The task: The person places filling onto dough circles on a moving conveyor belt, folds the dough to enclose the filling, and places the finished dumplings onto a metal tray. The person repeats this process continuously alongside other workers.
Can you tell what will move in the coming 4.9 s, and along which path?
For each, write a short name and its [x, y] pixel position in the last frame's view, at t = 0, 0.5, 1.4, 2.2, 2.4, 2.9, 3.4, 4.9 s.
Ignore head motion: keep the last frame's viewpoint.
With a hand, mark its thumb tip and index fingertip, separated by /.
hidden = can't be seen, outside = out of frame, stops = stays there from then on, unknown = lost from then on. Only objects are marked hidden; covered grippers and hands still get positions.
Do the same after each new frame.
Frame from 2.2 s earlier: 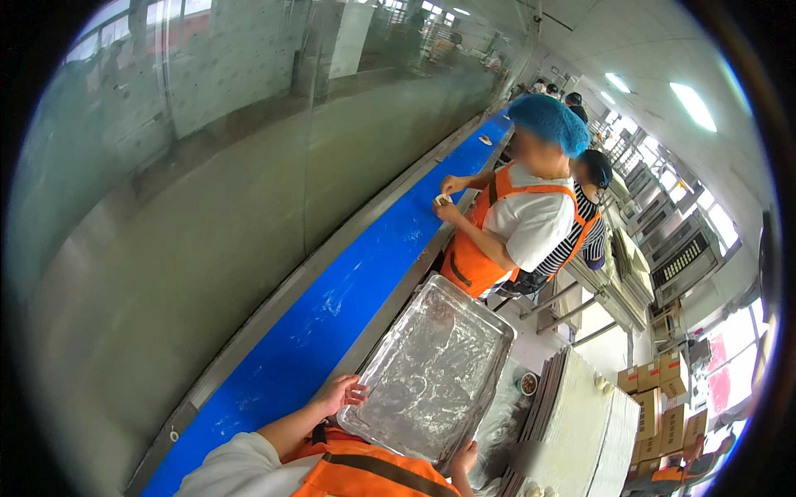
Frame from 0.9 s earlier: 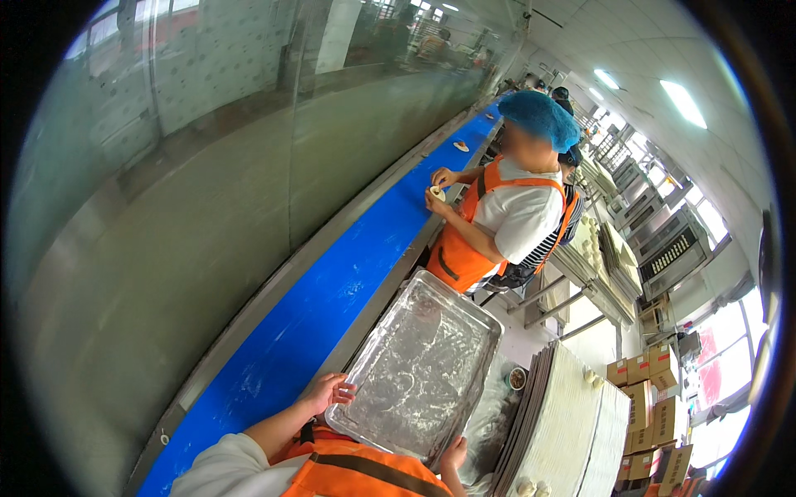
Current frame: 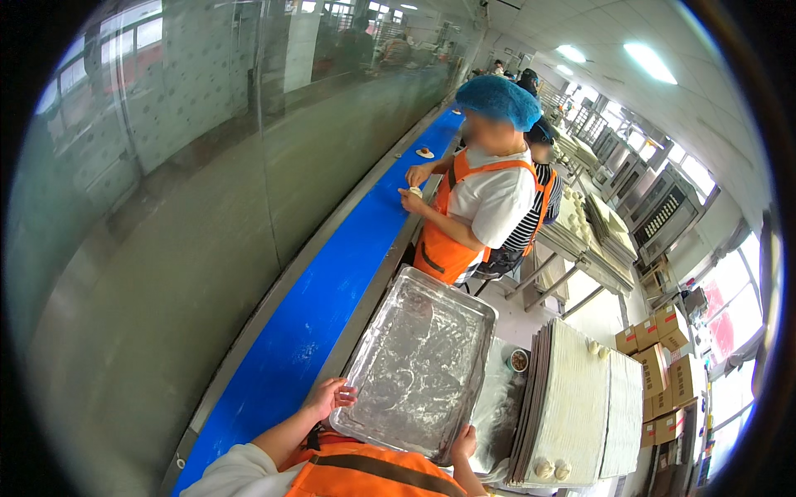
metal tray: [417, 364] [416, 364] [415, 369] [412, 399] [415, 393] [414, 384] [415, 377] [421, 370]
dough circle with filling: [425, 153] [425, 153] [425, 153] [425, 153] [425, 153] [430, 198] [403, 211] [412, 312]
left hand: [341, 381]/[346, 383] [339, 379]/[345, 383] [309, 248]/[321, 261] [375, 191]/[360, 200] [380, 189]/[360, 195] [377, 208]/[362, 213] [366, 242]/[355, 229] [364, 287]/[360, 282]
right hand: [467, 425]/[466, 430] [466, 426]/[466, 429] [468, 430]/[466, 435] [455, 475]/[459, 479] [457, 463]/[464, 469] [456, 457]/[462, 463] [462, 445]/[458, 450] [468, 437]/[468, 443]

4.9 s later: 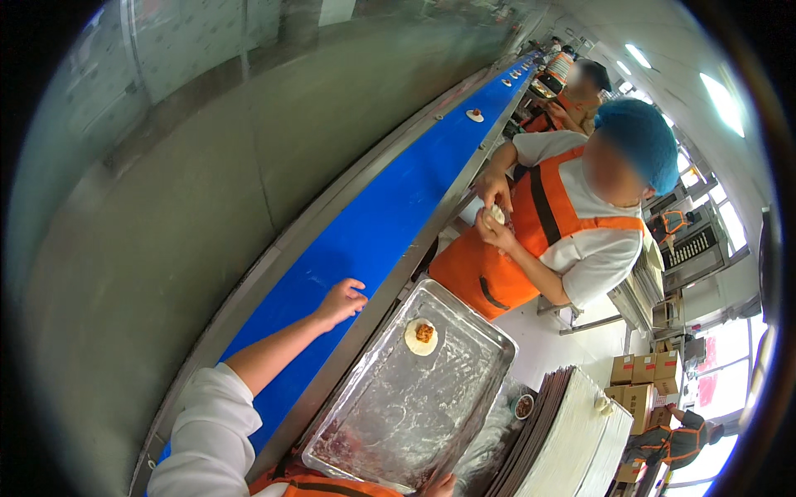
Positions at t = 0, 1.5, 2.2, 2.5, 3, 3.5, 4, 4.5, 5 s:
metal tray: [417, 388] [403, 388] [401, 397] [401, 401] [399, 402] [401, 398] [399, 393] stops
dough circle with filling: [475, 114] [475, 114] [475, 114] [475, 114] [429, 197] [422, 220] [477, 287] [471, 361] [548, 373]
left hand: [366, 300]/[363, 289] [417, 178]/[402, 182] [420, 153]/[408, 162] [425, 155]/[404, 151] [406, 174]/[385, 174] [384, 202]/[371, 199] [408, 263]/[404, 254] [449, 365]/[461, 348] [427, 200]/[417, 199]
right hand: [448, 474]/[447, 476] [431, 485]/[431, 486] [429, 493]/[433, 496] [429, 496]/outside [430, 495]/outside [437, 483]/[432, 488] stops

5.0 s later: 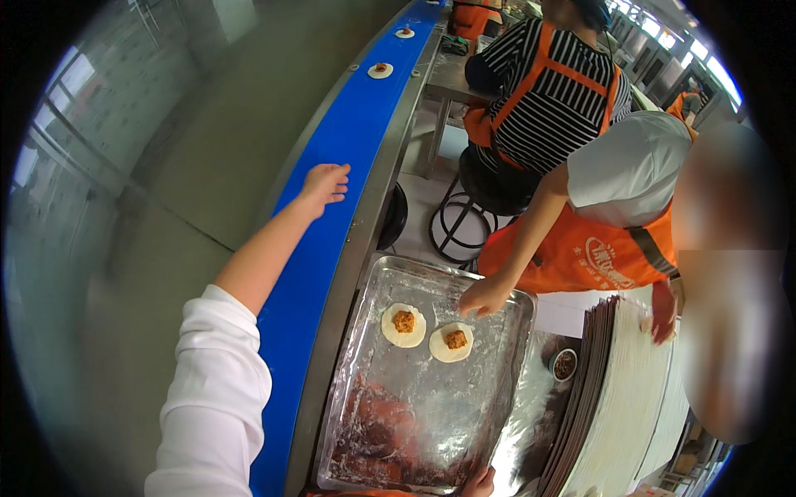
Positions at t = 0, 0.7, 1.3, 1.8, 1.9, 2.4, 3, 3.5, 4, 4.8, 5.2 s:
dough circle with filling: [381, 70] [381, 70] [381, 70] [339, 149] [337, 155] [329, 189] [445, 309] stops
left hand: [349, 167]/[344, 171] [339, 131]/[328, 139] [335, 128]/[326, 136] [342, 139]/[324, 145] [342, 145]/[325, 150] [330, 200]/[319, 179] [440, 310]/[448, 293] [427, 341]/[430, 325] [410, 382]/[420, 354] [373, 252]/[375, 252] [360, 188]/[359, 191]

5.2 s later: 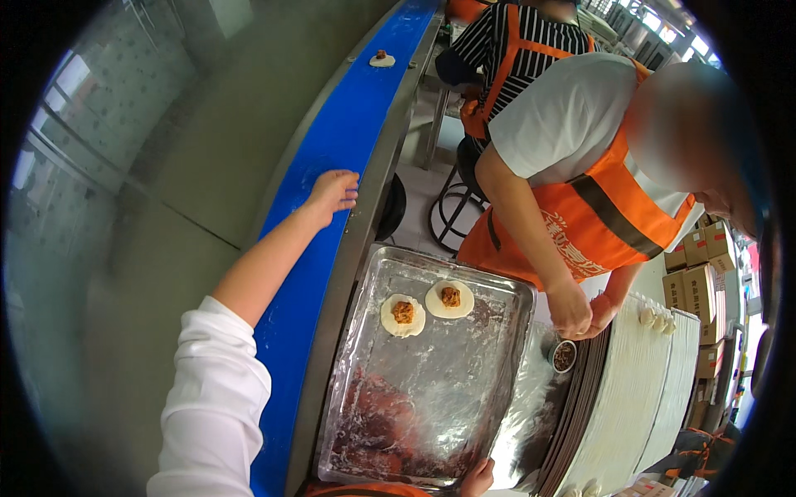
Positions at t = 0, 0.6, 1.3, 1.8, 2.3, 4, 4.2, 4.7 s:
metal tray: [425, 368] [428, 371] [433, 379] [437, 388] [432, 379] [434, 368] stops
dough circle with filling: [382, 58] [382, 58] [382, 58] [382, 58] [329, 168] [503, 317] [498, 315] [496, 311]
left hand: [357, 175]/[355, 178] [337, 119]/[331, 123] [318, 108]/[307, 117] [325, 109]/[313, 122] [332, 145]/[319, 158] [503, 316]/[508, 292] [494, 322]/[500, 292] [352, 319]/[334, 287]
right hand: [484, 460]/[483, 463] [481, 468]/[488, 467] [484, 479]/[495, 478] [480, 486]/[492, 485] [479, 477]/[489, 475] [479, 458]/[476, 464] [482, 455]/[479, 461] [485, 449]/[484, 454]

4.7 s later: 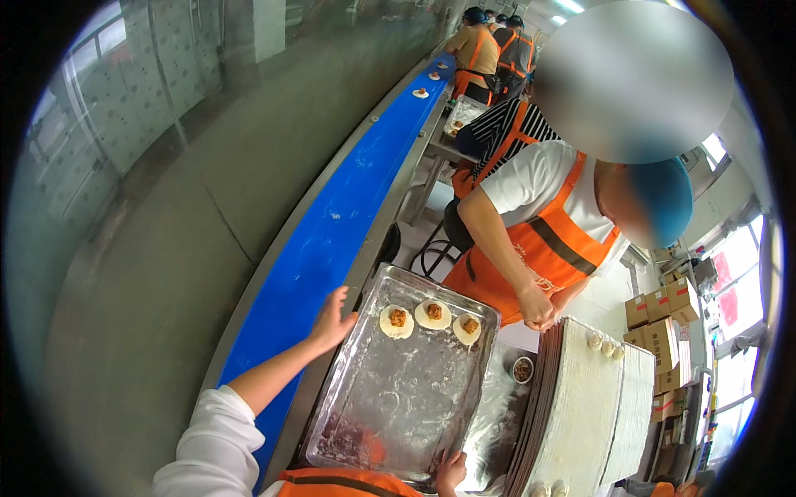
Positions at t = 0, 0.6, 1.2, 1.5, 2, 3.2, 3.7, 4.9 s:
metal tray: [404, 374] [398, 374] [397, 374] [398, 374] [398, 375] [398, 392] [400, 387] [406, 387]
dough circle with filling: [420, 93] [420, 93] [420, 93] [420, 93] [420, 93] [420, 93] [350, 179] [371, 349]
left hand: [351, 315]/[339, 289] [308, 287]/[305, 280] [324, 246]/[319, 237] [327, 228]/[322, 225] [329, 219]/[324, 220] [351, 158]/[339, 166] [351, 168]/[332, 174] [351, 331]/[359, 323]
right hand: [454, 450]/[453, 457] [452, 446]/[450, 452] [450, 447]/[449, 453] [451, 449]/[449, 456] [451, 455]/[449, 462] [451, 483]/[459, 486] [449, 481]/[455, 484] [452, 432]/[458, 425]

